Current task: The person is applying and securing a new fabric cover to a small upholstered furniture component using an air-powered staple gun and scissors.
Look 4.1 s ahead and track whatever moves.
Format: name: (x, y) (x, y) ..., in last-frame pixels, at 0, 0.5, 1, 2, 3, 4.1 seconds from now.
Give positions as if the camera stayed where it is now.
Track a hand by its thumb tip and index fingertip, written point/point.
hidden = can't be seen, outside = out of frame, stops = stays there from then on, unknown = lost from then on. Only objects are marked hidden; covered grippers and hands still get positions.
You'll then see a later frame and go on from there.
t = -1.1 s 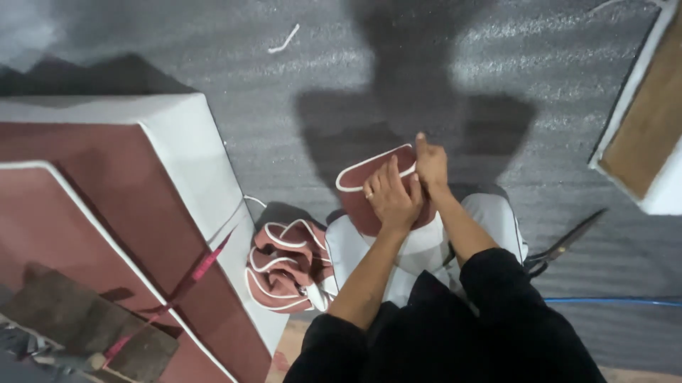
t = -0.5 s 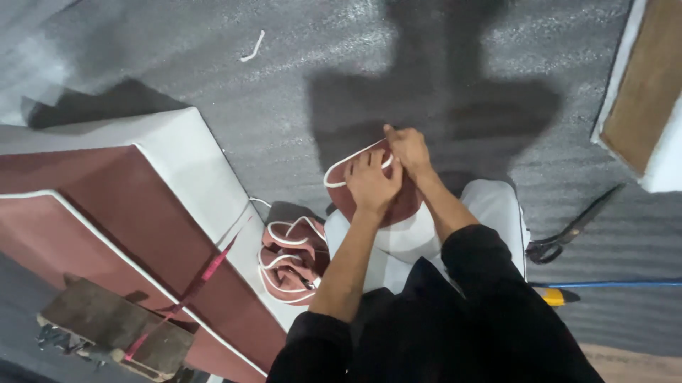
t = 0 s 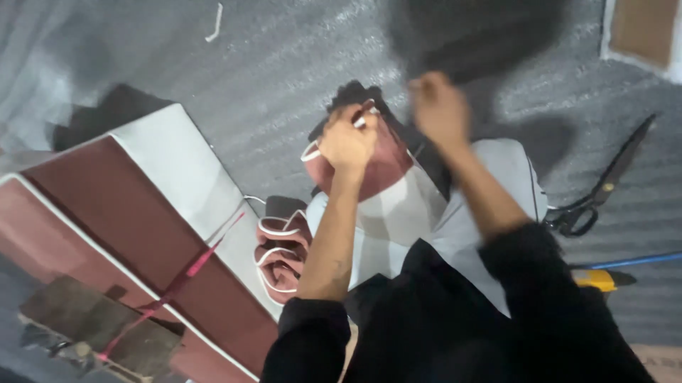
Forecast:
small red-and-white upholstered block: (375, 174) (375, 181) (382, 178) (382, 156) (393, 167) (401, 151)
yellow pneumatic staple gun: (597, 281) (578, 286) (624, 292) (442, 136) (521, 37) (521, 37)
left hand: (370, 111)/(360, 106) (365, 112)/(348, 101) (370, 111)/(362, 106) (386, 122)/(381, 110) (356, 176)/(337, 171) (421, 188)/(402, 168)
right hand: (423, 97)/(429, 89) (559, 275)/(587, 283) (603, 298)/(609, 305) (434, 141)/(429, 145) (443, 120)/(443, 154) (443, 94)/(447, 113)

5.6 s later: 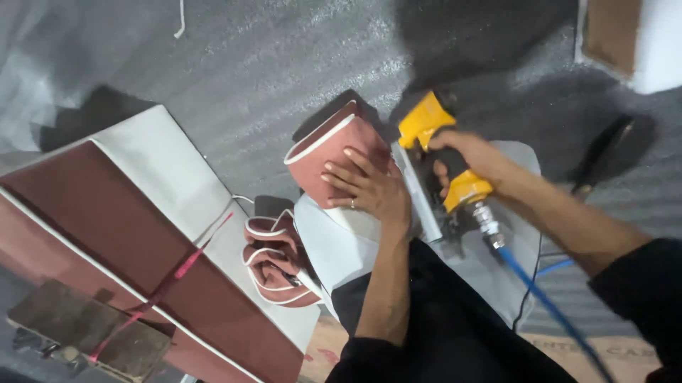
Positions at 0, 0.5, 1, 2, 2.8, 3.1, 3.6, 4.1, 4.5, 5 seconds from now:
small red-and-white upholstered block: (346, 176) (345, 175) (359, 177) (347, 196) (377, 173) (375, 151) (393, 125) (409, 170) (394, 133) (394, 132)
yellow pneumatic staple gun: (440, 162) (435, 175) (451, 187) (430, 195) (441, 134) (582, 19) outside stops
left hand: (388, 153)/(345, 149) (382, 158)/(345, 153) (380, 151)/(369, 140) (358, 149)/(358, 138) (376, 151)/(356, 120) (394, 156)/(359, 136) (366, 109)/(339, 98) (453, 168)/(460, 173) (380, 86)/(355, 69) (425, 68)/(412, 59)
right hand: (435, 139)/(427, 153) (435, 152)/(427, 169) (448, 169)/(439, 181) (430, 176)/(418, 192) (428, 118)/(430, 134) (528, 68)/(570, 28) (412, 138)/(446, 99) (389, 137)/(390, 101) (393, 159)/(404, 124) (388, 167)/(392, 133)

